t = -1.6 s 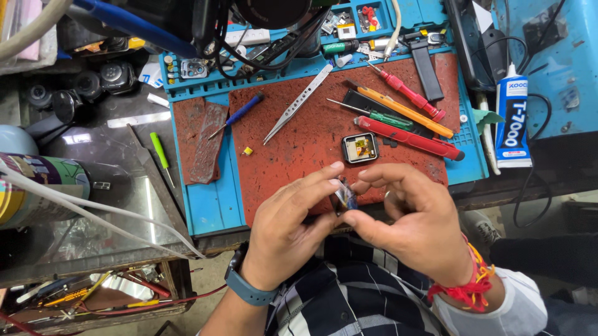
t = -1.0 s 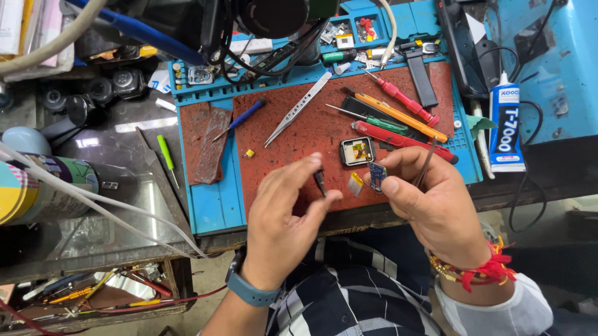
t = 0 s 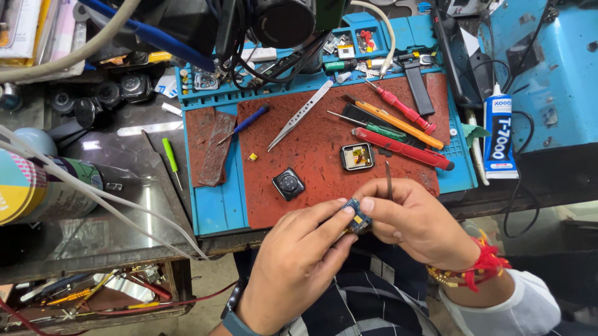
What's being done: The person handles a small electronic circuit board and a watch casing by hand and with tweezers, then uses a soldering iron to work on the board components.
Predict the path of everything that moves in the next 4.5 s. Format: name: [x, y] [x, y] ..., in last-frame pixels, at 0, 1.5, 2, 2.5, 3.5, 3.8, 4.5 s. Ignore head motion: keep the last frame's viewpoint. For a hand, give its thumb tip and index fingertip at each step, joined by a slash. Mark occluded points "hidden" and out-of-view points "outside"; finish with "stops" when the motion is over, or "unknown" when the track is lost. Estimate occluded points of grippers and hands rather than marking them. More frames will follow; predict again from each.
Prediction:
small blue circuit board: [356, 216] [352, 191] stops
plain steel tweezers: [389, 185] [415, 92] stops
left hand: [352, 243]/[352, 206] [350, 213]/[345, 195] [352, 211]/[345, 199] [354, 210]/[348, 196] [358, 202]/[345, 199] stops
right hand: [367, 201]/[357, 207] [426, 71]/[430, 51] unknown

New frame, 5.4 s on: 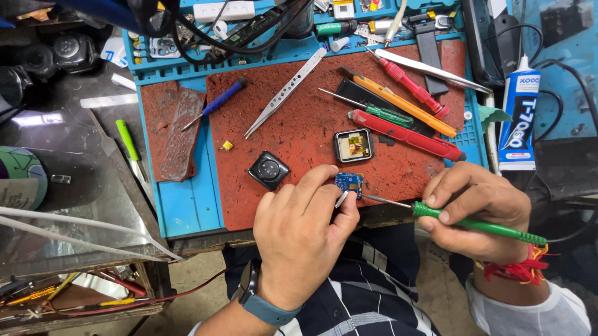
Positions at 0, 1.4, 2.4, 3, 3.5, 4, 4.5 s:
small silver battery with yellow tape: [342, 199] [340, 199] [342, 199] [341, 198] [337, 196] [312, 173] [292, 144]
green soldering iron: [456, 219] [457, 219] [453, 219] [456, 218] [460, 214] [458, 208] [477, 169]
left hand: [349, 197]/[335, 194] [348, 196]/[334, 195] [348, 195]/[336, 195] [348, 195]/[336, 195] [347, 194]/[332, 192] [323, 177]/[310, 168] [276, 189]/[262, 179]
right hand: [423, 222]/[446, 220] [424, 222]/[447, 220] [421, 224]/[443, 221] [423, 222]/[445, 219] [432, 218]/[451, 215] [429, 211]/[450, 210] [472, 181]/[483, 170]

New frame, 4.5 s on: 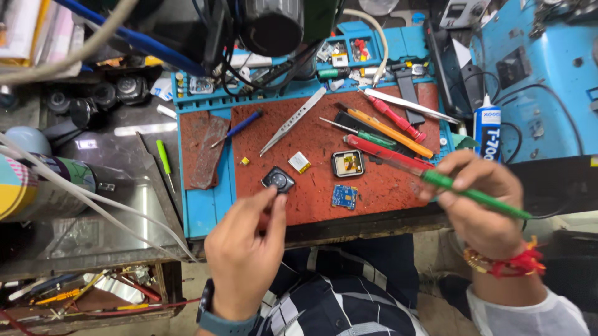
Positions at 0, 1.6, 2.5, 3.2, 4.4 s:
small silver battery with yellow tape: hidden hidden [379, 77] [363, 78] [363, 78]
colourful cylindrical tin: [51, 189] [51, 189] [51, 189] [33, 172] outside
round yellow and teal tin lid: [9, 187] [9, 187] [9, 187] [6, 185] outside
left hand: [284, 199]/[273, 190] [275, 222]/[268, 217] [84, 209]/[19, 210] [83, 163]/outside outside/[334, 279]

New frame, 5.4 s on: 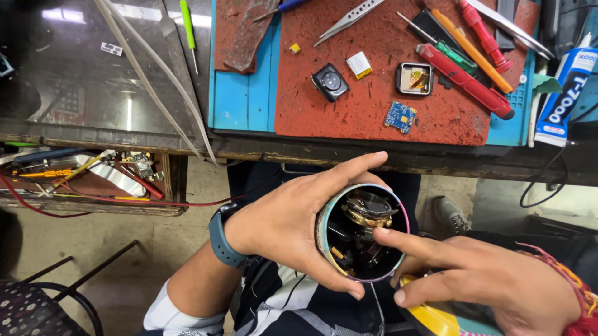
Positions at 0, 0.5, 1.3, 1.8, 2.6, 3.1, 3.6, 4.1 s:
colourful cylindrical tin: [364, 233] [347, 243] [320, 253] [316, 262] [118, 148] [74, 83] [67, 69] [67, 69]
round yellow and teal tin lid: [453, 315] [487, 293] [354, 260] [348, 267] [40, 143] [28, 69] [13, 48] [13, 48]
left hand: [353, 297]/[376, 156] [342, 303]/[362, 158] [326, 285]/[347, 167] [324, 280]/[347, 180] [123, 156]/[47, 105] [80, 80]/[29, 74] [52, 133]/[3, 136] [327, 119]/[315, 82]
right hand: outside/[406, 296] [534, 304]/[440, 271] [348, 289]/[320, 249] [347, 288]/[316, 268] [416, 193]/[430, 168] [528, 305]/[575, 279] [479, 285]/[482, 261] [393, 211]/[399, 200]

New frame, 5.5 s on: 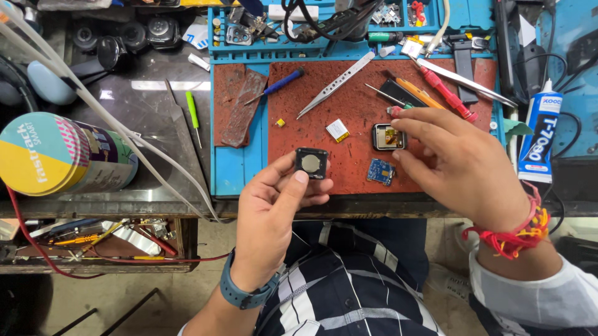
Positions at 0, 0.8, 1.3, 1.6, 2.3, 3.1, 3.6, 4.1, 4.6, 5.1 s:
black watch back cover: [311, 163] [329, 170] stops
small silver battery with yellow tape: [412, 48] [412, 48] [407, 46] [403, 94] [392, 230] [391, 256] [390, 258] [378, 258] [380, 256] [382, 252]
left hand: [300, 173]/[309, 151] [317, 182]/[308, 157] [319, 188]/[313, 173] [366, 197]/[363, 181] [382, 239]/[383, 220] [382, 253]/[389, 241] [380, 254]/[389, 245] [369, 246]/[382, 244] [370, 247]/[378, 240] [370, 246]/[376, 238]
right hand: [398, 156]/[398, 125] [467, 58]/[471, 45] [409, 52]/[423, 43] [418, 48]/[432, 38] [413, 243]/[411, 216] [407, 241]/[400, 233] [403, 243]/[401, 240] [406, 232]/[404, 226] [393, 235]/[398, 233] [381, 246]/[394, 237]

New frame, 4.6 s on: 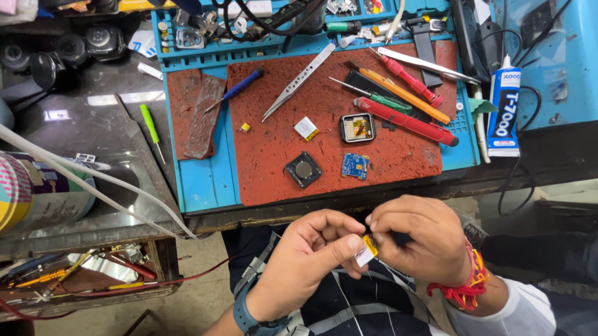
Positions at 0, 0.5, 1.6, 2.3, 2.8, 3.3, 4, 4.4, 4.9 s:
small silver battery with yellow tape: [365, 250] [367, 245] [340, 209] [338, 180] [335, 163] [339, 171] [345, 180] hidden hidden
green soldering iron: hidden hidden hidden hidden [521, 168] [467, 189] [456, 197] [456, 198] [461, 198]
left hand: [354, 242]/[362, 233] [354, 241]/[360, 231] [340, 229]/[336, 202] [337, 197]/[335, 169] [340, 191]/[344, 171] [343, 198]/[357, 166] [343, 195]/[346, 166] [344, 191]/[350, 160] [349, 192]/[354, 162]
right hand: [376, 226]/[380, 224] [365, 239]/[376, 229] outside outside [515, 174]/[526, 160] [439, 195]/[464, 187] [425, 205]/[450, 199] [426, 205]/[450, 198] [431, 204]/[453, 199]

